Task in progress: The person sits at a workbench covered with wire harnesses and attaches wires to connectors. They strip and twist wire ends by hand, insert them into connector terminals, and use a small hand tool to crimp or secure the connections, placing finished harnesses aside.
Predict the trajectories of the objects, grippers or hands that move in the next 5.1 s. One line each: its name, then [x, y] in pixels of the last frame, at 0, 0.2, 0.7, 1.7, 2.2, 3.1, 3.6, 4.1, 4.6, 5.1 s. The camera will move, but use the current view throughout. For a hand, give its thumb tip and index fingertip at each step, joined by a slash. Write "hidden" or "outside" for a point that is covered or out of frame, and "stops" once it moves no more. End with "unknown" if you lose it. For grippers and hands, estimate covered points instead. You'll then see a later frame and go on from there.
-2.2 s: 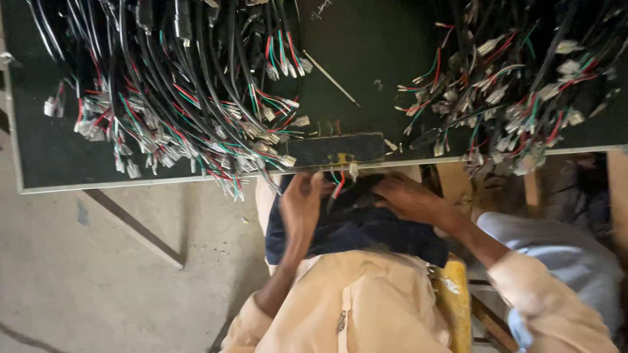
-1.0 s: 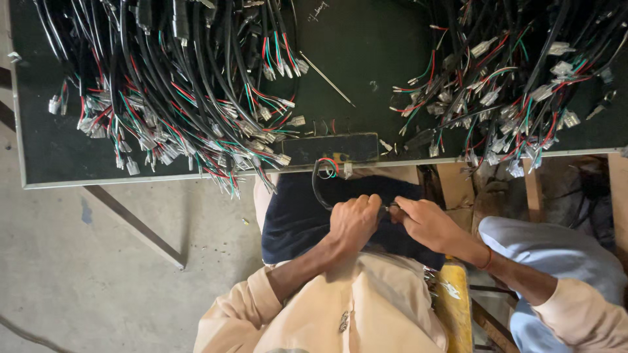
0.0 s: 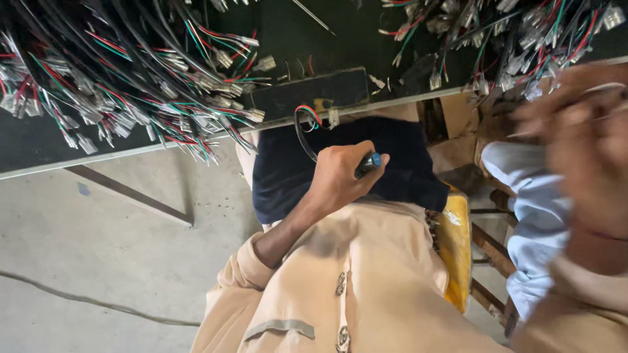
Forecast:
black wire harness with switch barrel: [314, 157] [314, 158] [307, 152] outside hidden hidden hidden hidden hidden hidden
black wire harness with switch barrel: hidden hidden hidden hidden hidden [373, 203] [336, 140] [334, 165] [353, 153] [330, 173]
small black-headed metal keys: [411, 157] [416, 155] [358, 172] hidden hidden hidden hidden hidden hidden hidden
left hand: [386, 161]/[365, 165] [382, 169]/[370, 163] [358, 169]/[356, 161] [304, 133]/[318, 116] [349, 194]/[356, 181] [342, 163]/[349, 143] [340, 144]/[355, 136] [331, 152]/[343, 145] [353, 158]/[346, 148] [309, 146]/[313, 146]
right hand: [508, 117]/[500, 89] [409, 149]/[395, 136] [356, 169]/[341, 144] [403, 35]/[381, 17] unknown

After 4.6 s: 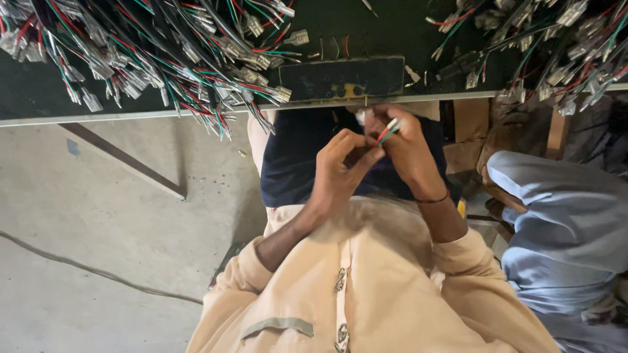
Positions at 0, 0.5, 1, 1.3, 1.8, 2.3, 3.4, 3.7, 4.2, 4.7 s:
black wire harness with switch barrel: [373, 145] [346, 163] [353, 163] stops
left hand: [373, 150]/[368, 140] [328, 132]/[331, 133] [342, 118]/[342, 122] [350, 112]/[348, 123] [346, 118]/[354, 124] [344, 121]/[347, 123] [347, 121]/[352, 124] [348, 121]/[352, 124] [347, 118]/[351, 121] [347, 113]/[350, 118]
right hand: [371, 120]/[366, 120] [365, 109]/[359, 116] [369, 102]/[363, 107] [369, 105]/[362, 109] [368, 107]/[361, 115] [367, 106]/[360, 111] [366, 106]/[360, 113] [364, 105]/[358, 114] [365, 105]/[358, 113] [357, 116]/[351, 120]

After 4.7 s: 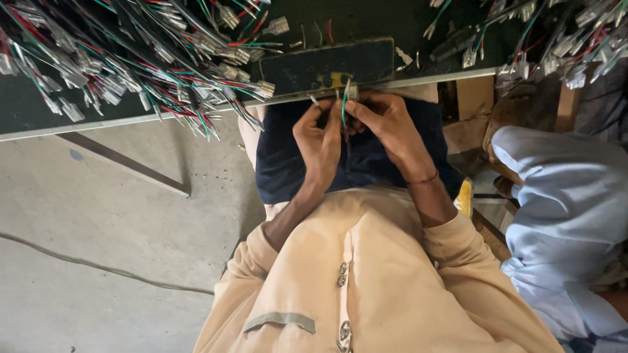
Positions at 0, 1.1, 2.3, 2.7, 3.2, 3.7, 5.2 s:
left hand: [339, 102]/[343, 107] [324, 115]/[323, 121] [327, 108]/[327, 114] [331, 109]/[331, 114] [326, 102]/[329, 109] [317, 103]/[325, 122] [318, 101]/[323, 117]

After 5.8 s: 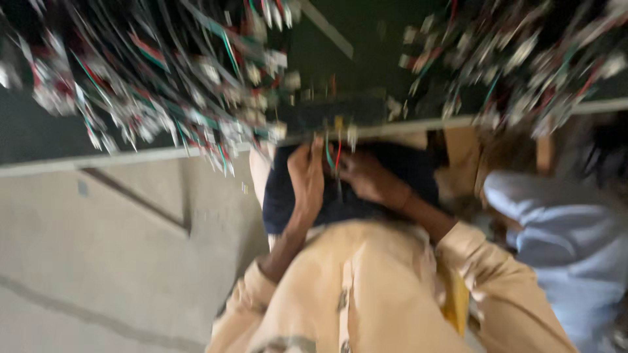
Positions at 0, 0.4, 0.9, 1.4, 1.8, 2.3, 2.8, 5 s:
black wire harness with switch barrel: [339, 184] [338, 168] [343, 186] [343, 176] [342, 176] [340, 174] [341, 174] hidden
small black-headed metal keys: hidden hidden hidden [426, 182] [423, 179] [436, 176] [452, 158] hidden
left hand: [320, 134]/[325, 152] [321, 128]/[336, 141] [402, 198]/[409, 156] [408, 189]/[397, 181] [406, 189]/[396, 181] [408, 188]/[393, 181] [406, 187]/[414, 166] [336, 168]/[344, 155]
right hand: [348, 174]/[320, 158] [357, 178]/[346, 161] [415, 175]/[415, 167] [425, 186]/[429, 180] [424, 189]/[431, 183] [474, 184]/[464, 172] [441, 173]/[442, 155] unknown

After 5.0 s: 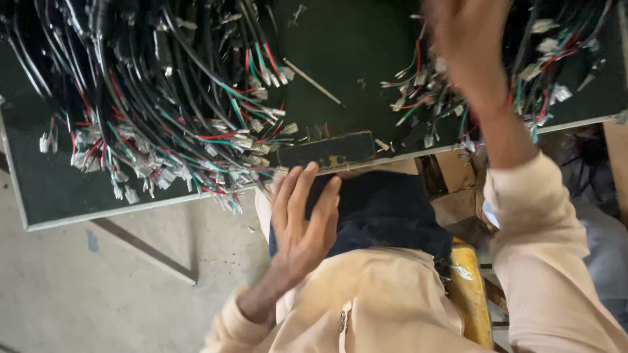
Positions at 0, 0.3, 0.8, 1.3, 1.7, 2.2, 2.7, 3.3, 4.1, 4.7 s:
black wire harness with switch barrel: hidden [386, 197] [338, 194] [349, 199] [342, 203] [347, 214] [350, 219] [352, 219] [350, 216] [346, 215]
left hand: [333, 199]/[338, 187] [342, 200]/[355, 173] [346, 190]/[356, 186] [345, 200]/[346, 190] [344, 201]/[346, 201] [332, 192]/[339, 192] [333, 182]/[343, 189] [334, 176]/[343, 181] [332, 172]/[339, 180] [331, 187]/[332, 187]

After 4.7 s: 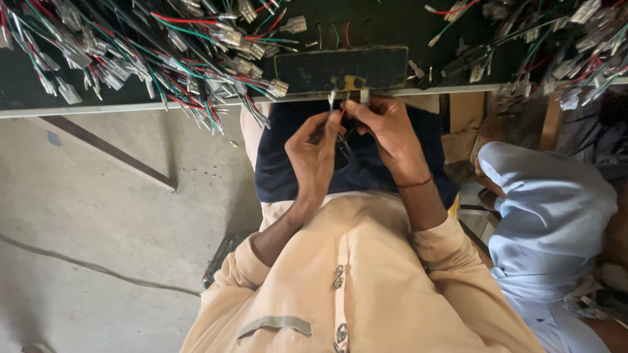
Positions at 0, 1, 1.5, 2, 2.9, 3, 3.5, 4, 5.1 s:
left hand: [336, 116]/[336, 115] [336, 109]/[333, 110] [318, 112]/[317, 116] [324, 113]/[320, 119] [323, 108]/[325, 110] [323, 107]/[325, 109] [322, 110]/[325, 110] [321, 107]/[324, 110] [323, 114]/[329, 115]
right hand: [351, 104]/[346, 106] [349, 105]/[346, 108] [336, 107]/[338, 103] stops

